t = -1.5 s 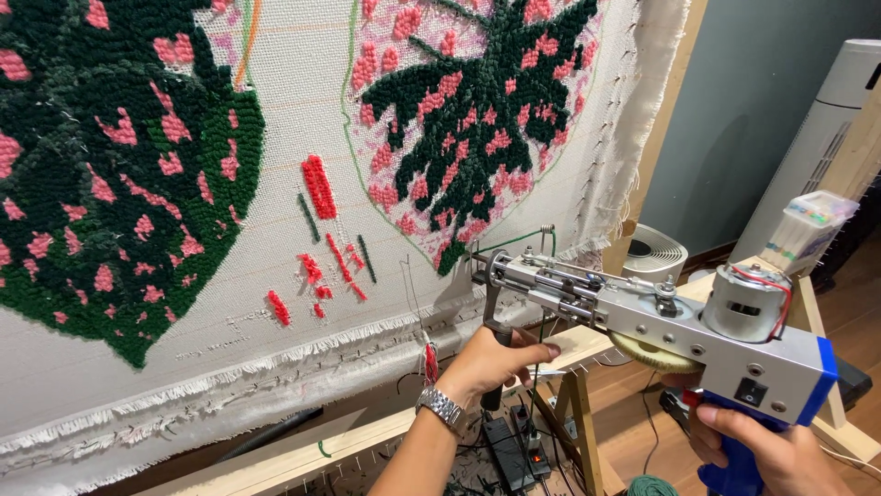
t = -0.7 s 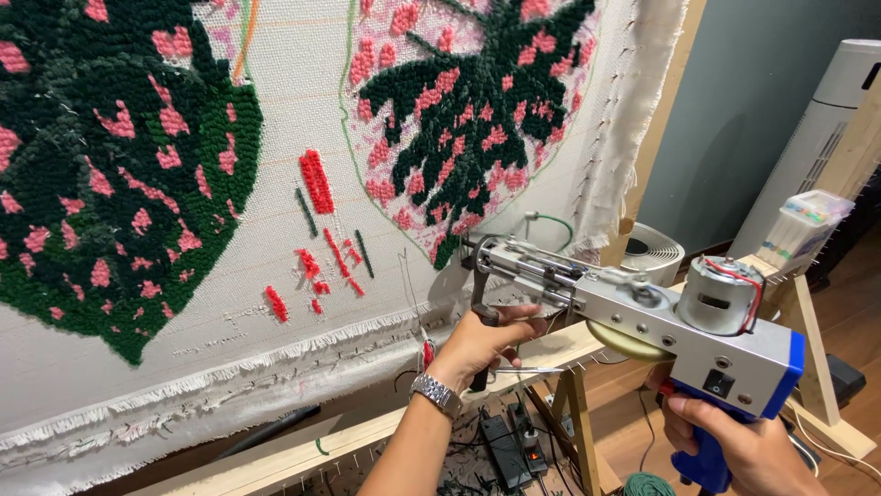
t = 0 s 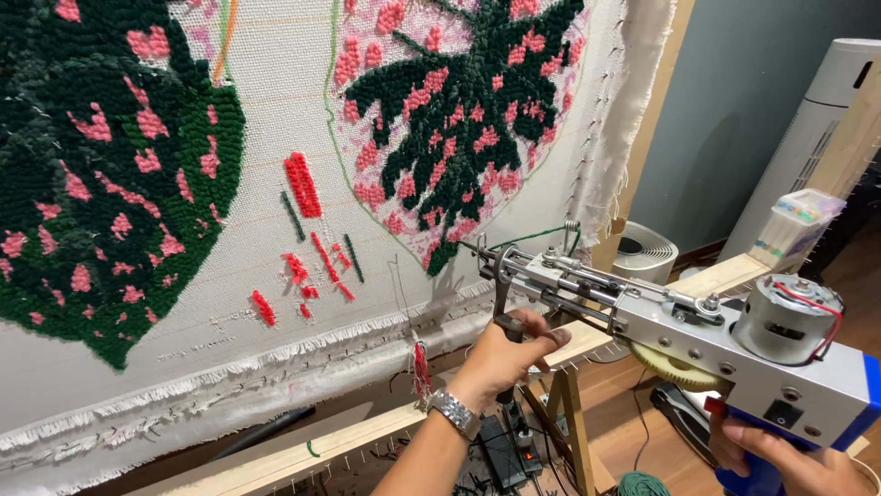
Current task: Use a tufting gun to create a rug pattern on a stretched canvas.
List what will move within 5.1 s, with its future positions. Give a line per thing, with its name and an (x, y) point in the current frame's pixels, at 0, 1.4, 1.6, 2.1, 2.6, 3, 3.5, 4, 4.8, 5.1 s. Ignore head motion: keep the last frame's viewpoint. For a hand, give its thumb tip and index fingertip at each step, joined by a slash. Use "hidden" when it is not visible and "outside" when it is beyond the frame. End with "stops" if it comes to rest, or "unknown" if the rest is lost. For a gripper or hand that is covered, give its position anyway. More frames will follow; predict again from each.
silver and blue tufting gun: (688, 344) (703, 343) (704, 342) (691, 337) (677, 333) (664, 329) (643, 324) (655, 318) (718, 344) (675, 301)
left hand: (566, 336)/(547, 332) (565, 371)/(562, 372) (572, 365)/(571, 361) (558, 351)/(567, 356) (556, 352)/(554, 365) (542, 342)/(548, 346) (525, 331)/(535, 328) (534, 324)/(542, 315) (584, 344)/(591, 344) (522, 309)/(540, 307)
right hand: (732, 430)/(744, 417) (754, 426)/(735, 399) (747, 431)/(723, 404) (729, 423)/(710, 398) (711, 417)/(691, 394) (694, 410)/(672, 385) (672, 407)/(659, 387) (683, 406)/(671, 382) (757, 434)/(745, 398) (803, 398)/(706, 351)

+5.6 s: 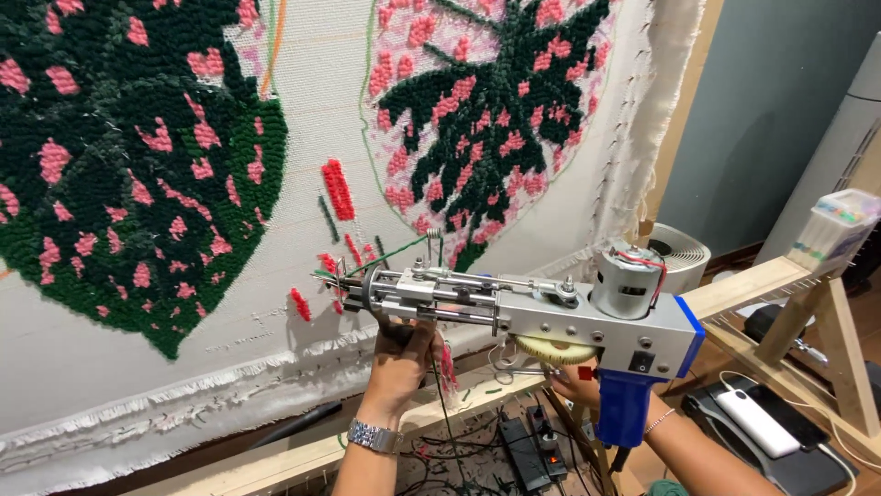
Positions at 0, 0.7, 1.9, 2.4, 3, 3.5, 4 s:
silver and blue tufting gun: (557, 324) (554, 346) (570, 367) stops
small metal scissors: (523, 369) hidden (530, 250) (532, 251) (538, 251) (541, 251) (533, 251)
left hand: (430, 323)/(431, 333) (424, 337)/(435, 338) (438, 351)/(442, 354) (438, 349)/(444, 352) (437, 353)/(438, 361) (438, 359)/(441, 356) (438, 356)/(442, 346)
right hand: (559, 377)/(560, 347) (607, 307)/(599, 290) (512, 255)/(505, 247) (517, 255)/(510, 248) (525, 253)/(517, 248) (531, 253)/(522, 249) (517, 255)/(509, 249)

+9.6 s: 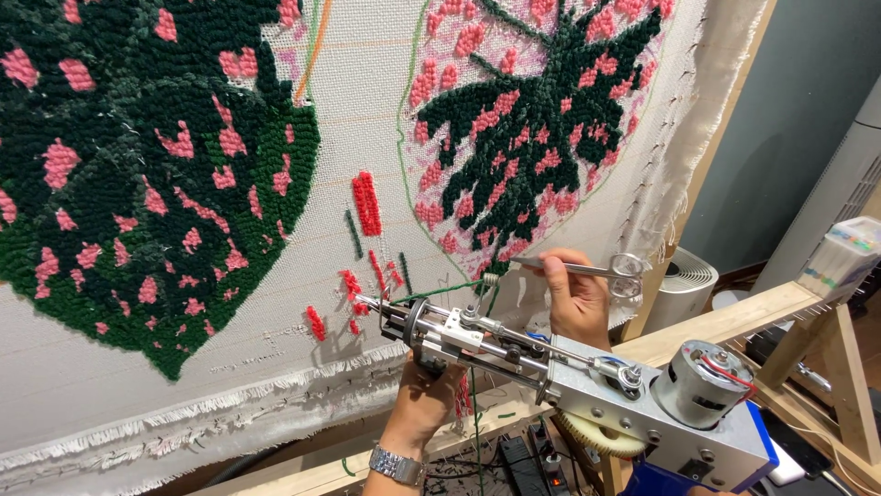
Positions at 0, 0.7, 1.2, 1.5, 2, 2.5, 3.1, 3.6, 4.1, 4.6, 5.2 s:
silver and blue tufting gun: (608, 397) (608, 396) (605, 389) (598, 382) (634, 370) (675, 323) (733, 350) (754, 354) (787, 376) (725, 379) (723, 380)
small metal scissors: (585, 269) (589, 269) (614, 287) (593, 331) (563, 395) stops
left hand: (454, 376)/(449, 359) (454, 379)/(448, 350) (457, 368)/(457, 349) (457, 361)/(458, 330) (484, 350)/(484, 347) (527, 340)/(545, 345) (581, 371)/(594, 369) (594, 381)/(612, 371) (635, 369)/(629, 366) (599, 377)/(587, 381) (584, 371)/(575, 380)
right hand: (550, 264)/(541, 259) (560, 262)/(550, 258) (585, 302)/(571, 299) (615, 337)/(603, 328) (694, 368)/(658, 343) (776, 419)/(711, 398) (801, 432)/(751, 421) (817, 436)/(753, 416) (827, 469)/(784, 434) (832, 488)/(805, 455) (750, 473)/(724, 440)

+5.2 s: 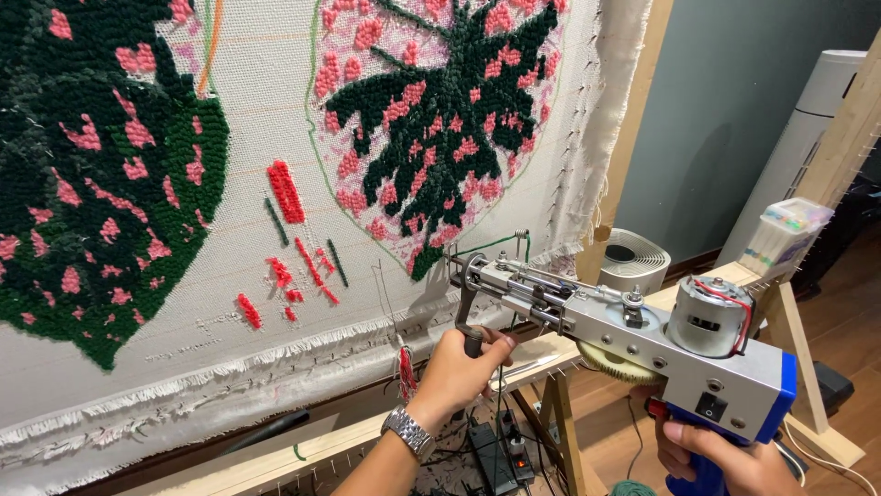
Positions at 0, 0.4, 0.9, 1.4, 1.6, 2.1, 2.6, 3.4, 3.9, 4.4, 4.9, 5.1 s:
silver and blue tufting gun: (640, 342) (643, 343) (615, 326) (597, 328) (603, 327) (635, 334) (665, 347) (555, 306) (526, 319) (530, 348) (516, 353) (521, 360)
small metal scissors: (509, 370) (509, 370) (509, 370) (509, 370) (509, 370) (509, 370) (509, 370) (509, 370) (509, 370) (594, 290) (516, 248) (510, 246)
left hand: (511, 340)/(507, 351) (511, 340)/(508, 355) (498, 329)/(492, 346) (493, 317)/(486, 342) (493, 317)/(493, 330) (505, 326)/(505, 320) (525, 343)/(534, 329) (436, 331)/(442, 320) (415, 336)/(419, 333) (402, 338)/(386, 321) (385, 342)/(373, 325) (395, 337)/(384, 296)
right hand: (667, 427)/(651, 401) (673, 431)/(664, 408) (647, 413)/(639, 398) (627, 417)/(618, 391) (635, 419)/(628, 397) (669, 428)/(664, 398) (702, 447)/(697, 414) (654, 303)/(606, 311) (552, 379)/(536, 357) (578, 289)/(578, 290) (493, 248)/(483, 242) (485, 249)/(476, 242)

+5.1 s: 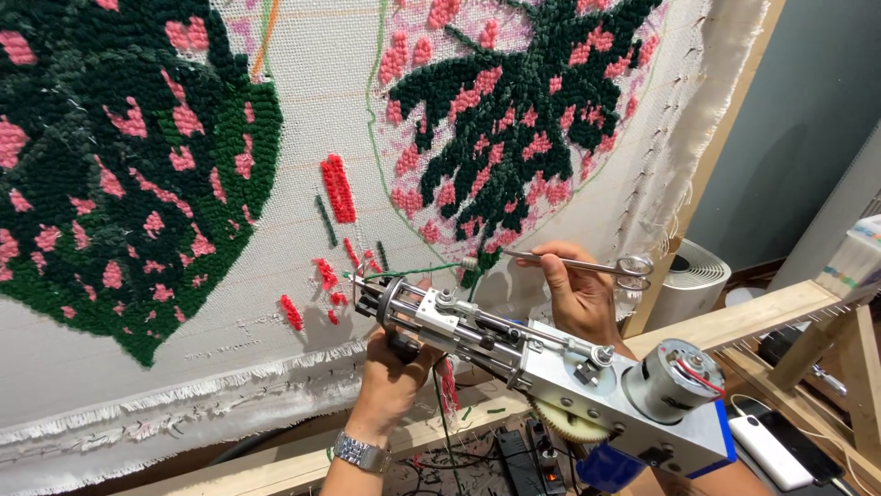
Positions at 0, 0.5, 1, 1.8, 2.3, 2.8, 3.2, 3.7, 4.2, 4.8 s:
silver and blue tufting gun: (578, 387) (582, 391) (582, 391) (587, 396) stops
small metal scissors: (585, 266) (564, 261) (571, 269) (567, 267) (573, 273) (551, 268) (570, 273) (574, 274) (556, 269) (556, 268)
left hand: (439, 349)/(428, 304) (450, 347)/(428, 284) (443, 352)/(431, 325) (444, 355)/(431, 339) (454, 352)/(427, 286) (453, 352)/(426, 286) (449, 355)/(437, 318) (446, 358)/(433, 330) (451, 356)/(423, 288) (450, 354)/(423, 288)
right hand: (547, 263)/(534, 253) (524, 255)/(515, 246) (535, 258)/(522, 252) (532, 257)/(521, 250) (539, 263)/(526, 255) (519, 256)/(510, 247) (539, 260)/(527, 253) (544, 260)/(531, 252) (528, 257)/(516, 249) (527, 256)/(515, 248)

